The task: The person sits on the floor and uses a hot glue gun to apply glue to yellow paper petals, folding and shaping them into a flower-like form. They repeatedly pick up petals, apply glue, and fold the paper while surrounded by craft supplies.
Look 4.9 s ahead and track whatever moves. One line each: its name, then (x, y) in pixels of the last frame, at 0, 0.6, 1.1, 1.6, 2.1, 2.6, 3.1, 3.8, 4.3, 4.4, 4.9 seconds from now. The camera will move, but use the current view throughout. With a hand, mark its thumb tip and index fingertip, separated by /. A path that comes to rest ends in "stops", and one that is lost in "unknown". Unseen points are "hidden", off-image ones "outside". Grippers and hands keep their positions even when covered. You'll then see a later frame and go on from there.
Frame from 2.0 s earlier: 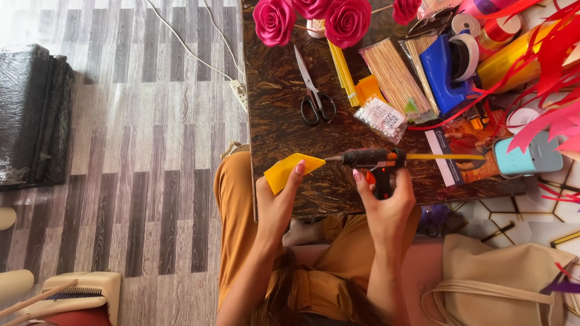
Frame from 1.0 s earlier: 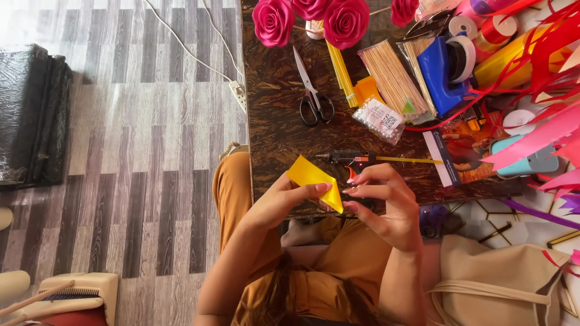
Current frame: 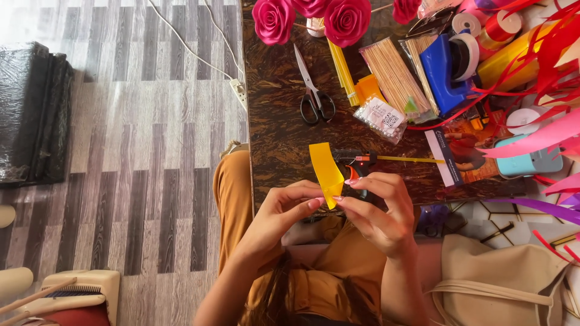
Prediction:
yellow petal piece: (327, 174) (327, 174) (325, 176) (321, 178) (323, 179) (333, 189) (334, 194) (326, 172) (331, 167) (323, 172) (302, 160)
left hand: (325, 204)/(336, 196) (329, 204)/(334, 198) (327, 210)/(332, 204) (324, 215)/(326, 209) (328, 212)/(330, 210) (331, 221)/(334, 217) (332, 210)/(328, 215) (332, 198)/(330, 198) (330, 185)/(326, 174) (324, 174)/(325, 173) (292, 160)/(301, 168)
right hand: (342, 200)/(340, 201) (341, 198)/(338, 199) (339, 205)/(341, 202) (338, 208)/(340, 206) (339, 210)/(342, 207) (344, 217)/(358, 190) (335, 217)/(357, 182) (340, 189)/(351, 163) (336, 175)/(343, 158) (330, 181)/(334, 164) (336, 174)/(372, 170)

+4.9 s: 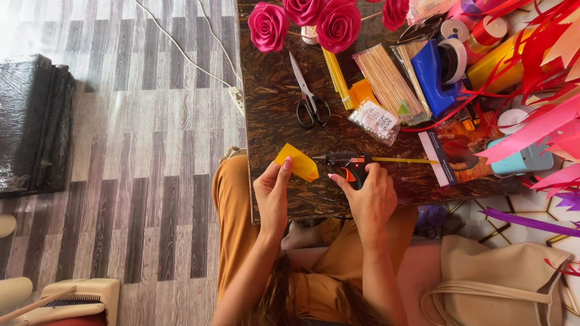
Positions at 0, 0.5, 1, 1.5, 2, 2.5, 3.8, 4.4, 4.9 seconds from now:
black and orange hot glue gun: (351, 162) (369, 159) (365, 161) (364, 161) (365, 162) (365, 161) (349, 166) stops
yellow petal piece: (298, 163) (304, 169) (306, 176) (308, 176) (311, 177) (312, 177) (316, 179) (328, 186) (327, 188)
left hand: (288, 163)/(298, 171) (296, 164)/(301, 164) (298, 168)/(302, 165) (299, 168)/(303, 165) (302, 168)/(306, 166) (302, 168)/(306, 166) (305, 169)/(314, 170) (322, 177)/(327, 177) (321, 175)/(329, 178)
right hand: (333, 177)/(368, 172) (355, 171)/(366, 170) (358, 171)/(368, 179) (358, 173)/(369, 176) (357, 171)/(370, 173) (358, 173)/(370, 173) (343, 178)/(364, 169) (329, 181)/(338, 165) (333, 178)/(332, 176)

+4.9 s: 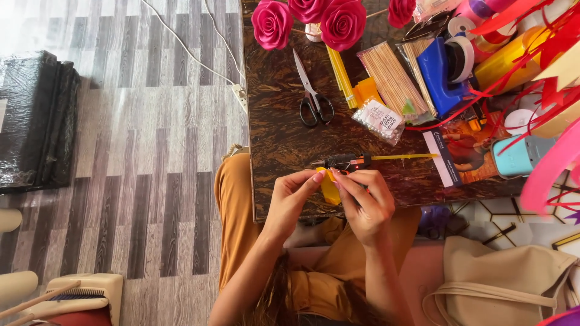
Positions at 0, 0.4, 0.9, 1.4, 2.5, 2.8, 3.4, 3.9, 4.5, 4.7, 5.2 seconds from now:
yellow petal piece: (329, 187) (330, 186) (327, 191) (322, 194) (319, 195) (319, 194) (320, 193) (329, 185) (327, 182) (320, 181) (299, 170)
left hand: (323, 173)/(331, 176) (324, 170)/(336, 179) (325, 171)/(332, 179) (325, 172)/(331, 178) (325, 175)/(330, 182) (323, 171)/(325, 175) (322, 169)/(326, 176) (321, 174)/(330, 174) (325, 184)/(326, 178) (319, 181)/(320, 175) (295, 172)/(296, 163)
right hand: (336, 177)/(334, 174) (340, 180)/(332, 178) (340, 181)/(329, 181) (335, 190)/(324, 185) (333, 195)/(334, 197) (332, 191)/(327, 185) (331, 193)/(325, 190) (335, 184)/(340, 165) (332, 183)/(340, 166) (342, 179)/(348, 167) (345, 175)/(368, 170)

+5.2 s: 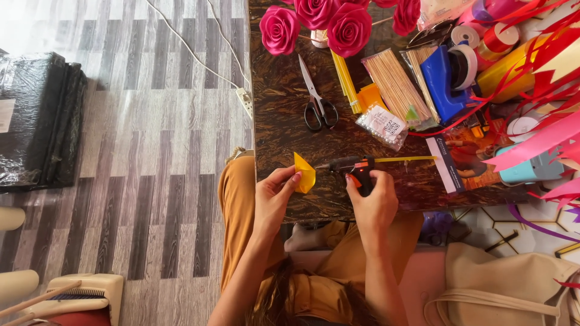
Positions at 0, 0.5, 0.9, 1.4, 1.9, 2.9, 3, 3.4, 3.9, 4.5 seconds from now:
black and orange hot glue gun: (354, 168) (357, 171) (359, 169) (358, 170) (357, 170) (364, 169) (373, 165) (362, 162) (355, 163) (355, 163)
yellow petal piece: (304, 174) (306, 172) (311, 175) (312, 176) (310, 177) (312, 181) (314, 182) (315, 184) (322, 186) (328, 191)
left hand: (300, 176)/(301, 167) (303, 176)/(302, 168) (307, 177)/(307, 171) (307, 179)/(308, 171) (305, 178)/(307, 171) (308, 183)/(309, 176) (309, 185)/(310, 176) (312, 185)/(312, 176) (321, 187)/(320, 177) (317, 185)/(326, 186)
right hand: (349, 180)/(372, 176) (351, 184)/(363, 182) (354, 182)/(366, 182) (353, 184)/(367, 180) (352, 183)/(367, 178) (354, 179)/(374, 178) (355, 175)/(378, 172) (354, 173)/(379, 169) (343, 187)/(347, 173) (332, 185)/(332, 180)

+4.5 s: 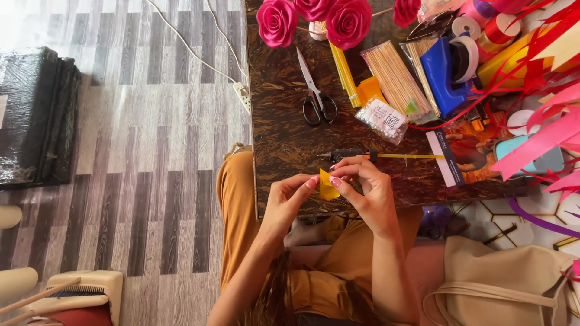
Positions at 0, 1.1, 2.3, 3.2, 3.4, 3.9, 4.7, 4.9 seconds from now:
yellow petal piece: (328, 186) (328, 192) (325, 202) (324, 196) (326, 198) (330, 198) (327, 195) (326, 193)
left hand: (317, 180)/(326, 180) (320, 185)/(326, 184) (321, 186)/(328, 185) (320, 193)/(326, 185) (322, 191)/(327, 182) (329, 192)/(329, 189) (326, 191)/(326, 188) (325, 188)/(326, 185)
right hand: (332, 180)/(332, 175) (329, 182)/(328, 175) (332, 187)/(329, 186) (330, 186)/(330, 177) (327, 183)/(330, 178) (332, 182)/(333, 179) (354, 172)/(351, 169) (402, 161)/(385, 168)

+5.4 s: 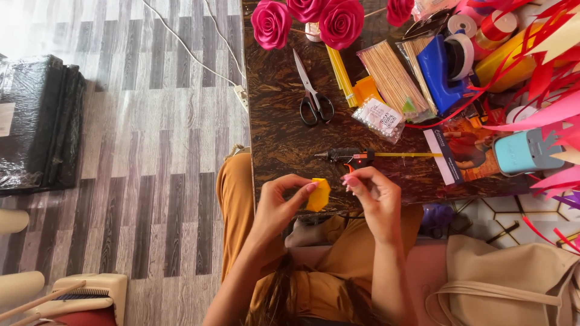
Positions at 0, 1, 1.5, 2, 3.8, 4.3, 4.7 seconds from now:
yellow petal piece: (318, 195) (254, 162) (239, 154) (221, 149) (243, 157) stops
left hand: (318, 189)/(319, 187) (246, 163)/(245, 163) (235, 152)/(237, 154) (226, 151)/(227, 151) (237, 160)/(234, 155) (250, 162)/(252, 159) (240, 150)/(237, 144)

